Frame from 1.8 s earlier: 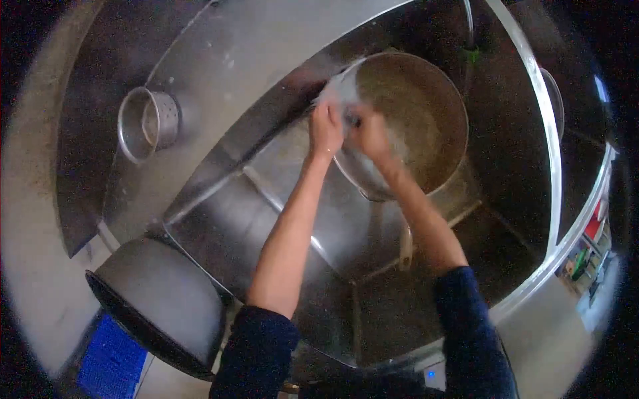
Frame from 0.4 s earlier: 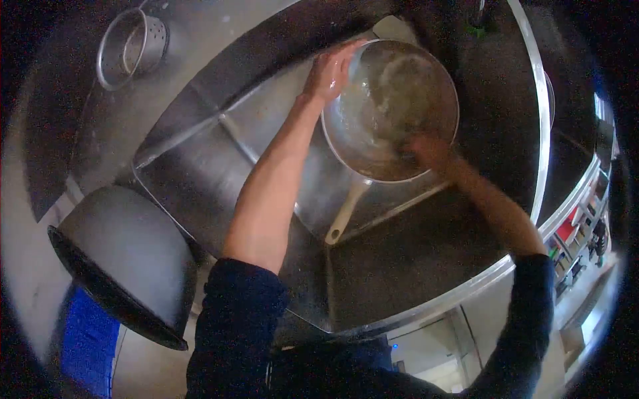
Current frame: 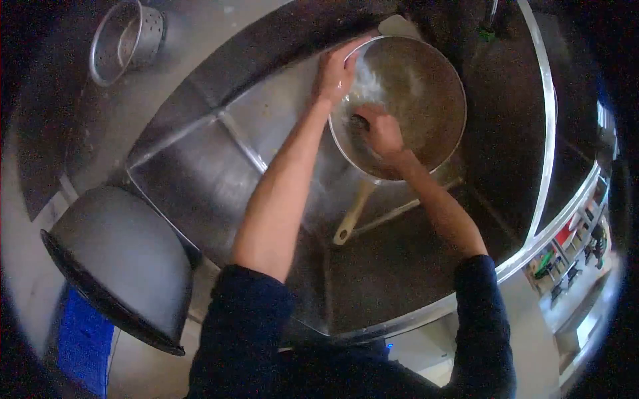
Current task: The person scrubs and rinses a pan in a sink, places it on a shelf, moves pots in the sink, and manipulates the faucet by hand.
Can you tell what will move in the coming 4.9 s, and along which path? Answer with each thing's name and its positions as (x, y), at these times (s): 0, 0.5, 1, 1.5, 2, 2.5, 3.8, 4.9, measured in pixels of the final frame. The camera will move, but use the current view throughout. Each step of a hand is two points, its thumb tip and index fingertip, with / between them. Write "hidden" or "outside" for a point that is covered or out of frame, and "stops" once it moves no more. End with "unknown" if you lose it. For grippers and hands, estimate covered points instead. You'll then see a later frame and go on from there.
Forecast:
frying pan with cream handle: (397, 109) (399, 116) (404, 124) (403, 122) (404, 119) (406, 119) (401, 112) (402, 119)
steel wool scrubber: (361, 123) (376, 141) (427, 138) (402, 148) (395, 91) (421, 83) (437, 120) (382, 157)
left hand: (356, 53)/(366, 38) (365, 57)/(374, 44) (387, 143)/(400, 122) (381, 140)/(384, 111) (383, 134)/(386, 102) (384, 149)/(384, 115) (395, 153)/(386, 111) (390, 131)/(380, 112)
right hand: (366, 125)/(356, 112) (382, 152)/(373, 135) (430, 134)/(433, 122) (397, 155)/(399, 137) (388, 94)/(391, 77) (404, 88)/(414, 78) (435, 126)/(435, 122) (383, 158)/(378, 146)

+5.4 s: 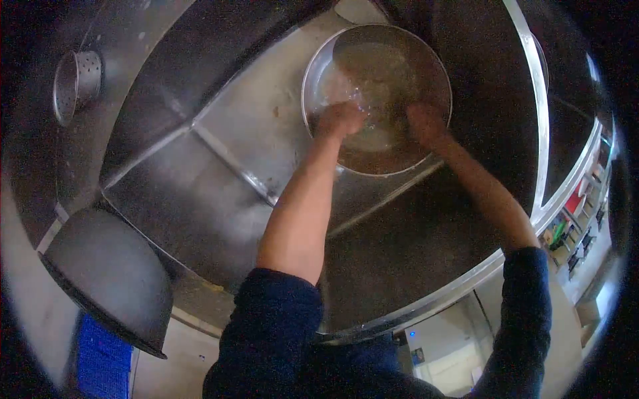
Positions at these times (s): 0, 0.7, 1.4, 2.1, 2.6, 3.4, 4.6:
frying pan with cream handle: (376, 100) (403, 132) (432, 225) (380, 187) (367, 101) (354, 190) outside
steel wool scrubber: (411, 115) (429, 160) (460, 300) (438, 133) (431, 137) stops
left hand: (366, 115)/(353, 109) (368, 134)/(339, 92) (384, 282)/(374, 297) (306, 378)/(282, 368) (311, 371)/(298, 357) (300, 369)/(301, 365) outside
right hand: (410, 134)/(404, 124) (429, 168)/(429, 157) (460, 311)/(479, 298) (437, 127)/(445, 120) (465, 185)/(494, 69) (418, 218)/(420, 199) (436, 397)/outside

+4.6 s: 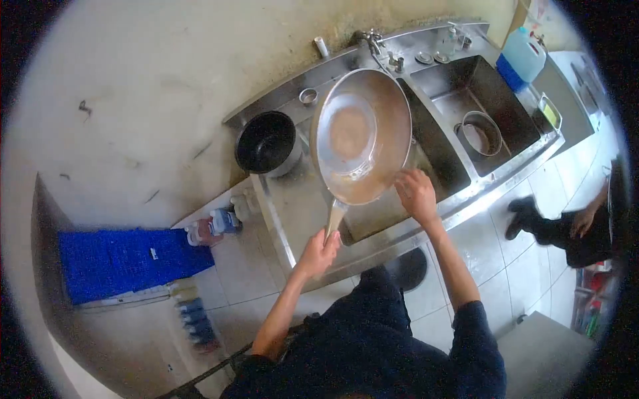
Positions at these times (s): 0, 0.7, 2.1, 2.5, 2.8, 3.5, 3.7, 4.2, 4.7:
frying pan with cream handle: (360, 138) (321, 168) (369, 142) (370, 138) (375, 142) (376, 133) (373, 140) (358, 141) (371, 151)
faucet hose with green nozzle: (383, 66) (383, 66) (389, 80) (378, 86) (381, 86) (382, 82) stops
left hand: (336, 233)/(337, 239) (314, 276)/(316, 278) (363, 181)/(362, 192) (363, 175)/(363, 186) (370, 182)/(370, 188) (371, 162)/(372, 173) (366, 174)/(367, 182) (345, 187)/(336, 185) (351, 216)/(340, 212)
right hand: (399, 188)/(397, 177) (404, 129)/(402, 120) (387, 91)/(396, 93) (371, 96)/(379, 106) (376, 101)/(381, 106) (378, 107)/(379, 106) (385, 113)/(385, 117) (393, 122)/(381, 127) (392, 170)/(391, 155)

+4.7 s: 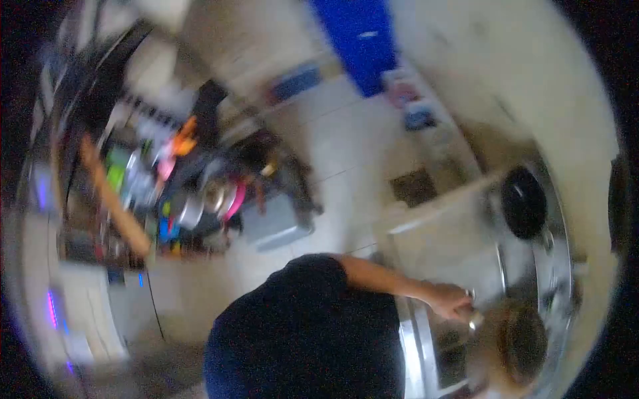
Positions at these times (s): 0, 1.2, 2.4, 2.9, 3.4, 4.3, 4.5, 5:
frying pan with cream handle: (507, 349) (160, 242) (193, 210) hidden hidden hidden hidden hidden
left hand: (462, 323)/(464, 306) (174, 269)/(174, 273) (205, 234)/(206, 230) (229, 304)/(236, 298) (278, 364)/(283, 356) outside outside (465, 375)/(461, 371)
right hand: (486, 358)/(494, 351) (275, 260)/(277, 260) (225, 337)/(231, 337) (235, 355)/(239, 350) (285, 380)/(289, 377) outside outside (512, 332)/(510, 327)

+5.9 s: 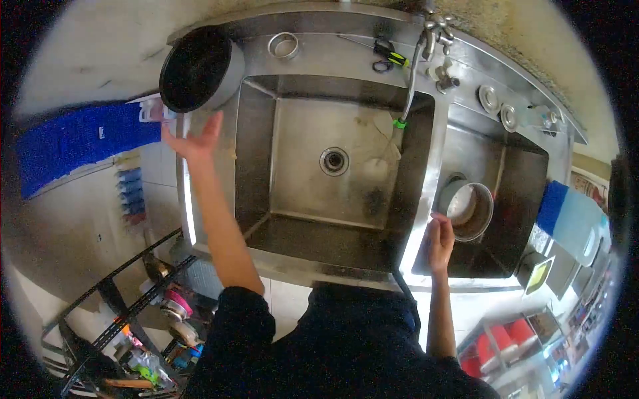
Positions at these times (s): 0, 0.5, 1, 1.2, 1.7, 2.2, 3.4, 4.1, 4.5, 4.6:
black-lined rice cooker pot: (202, 70) (199, 84) (482, 239) (510, 270) (500, 314) (512, 299) (483, 247) (470, 245) (489, 251) (502, 259)
stained aluminum pot: (465, 210) (465, 210) (465, 210) (465, 210) (467, 209) (501, 227) (375, 154) (373, 146) (351, 169) (348, 175)
left hand: (170, 123)/(193, 123) (200, 121)/(206, 111) (445, 263)/(438, 233) (480, 241)/(475, 226) (449, 219)/(441, 209) (470, 220)/(498, 212) (346, 169)/(335, 149) (348, 156)/(346, 155) (320, 191)/(317, 165) (309, 215)/(312, 192)
right hand: (435, 220)/(431, 216) (447, 219)/(447, 214) (484, 281)/(484, 265) (492, 301)/(494, 294) (487, 340)/(490, 334) (498, 328)/(508, 332) (478, 281)/(490, 274) (470, 279)/(482, 271) (484, 287)/(502, 281) (492, 292)/(511, 287)

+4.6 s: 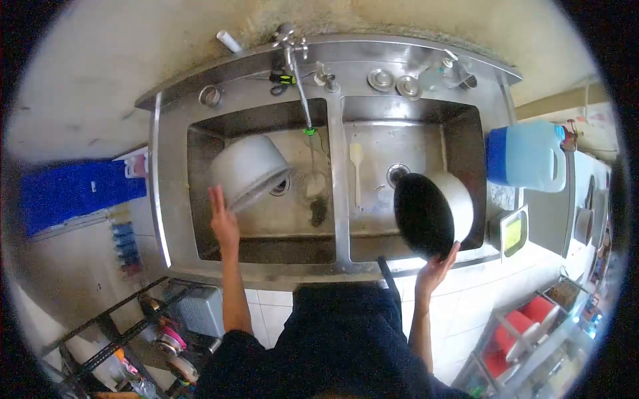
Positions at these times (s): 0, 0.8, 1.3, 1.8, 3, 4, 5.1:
black-lined rice cooker pot: (432, 214) (182, 141) (160, 149) stops
stained aluminum pot: (250, 174) (157, 238) (167, 233) stops
green and black screwdriver: (281, 79) (281, 79) (281, 79) (281, 79) (278, 78) (338, 77) (345, 52)
left hand: (226, 208)/(218, 186) (162, 267)/(162, 264) (167, 261)/(171, 258) (211, 256)/(219, 253) (250, 188)/(252, 185) (294, 30)/(291, 26) (292, 31)/(300, 30)
right hand: (439, 255)/(458, 242) (199, 150)/(201, 133) (173, 159)/(182, 140) (292, 56)/(302, 47) (272, 83)/(273, 77) (345, 72)/(341, 60) (350, 50)/(341, 43)

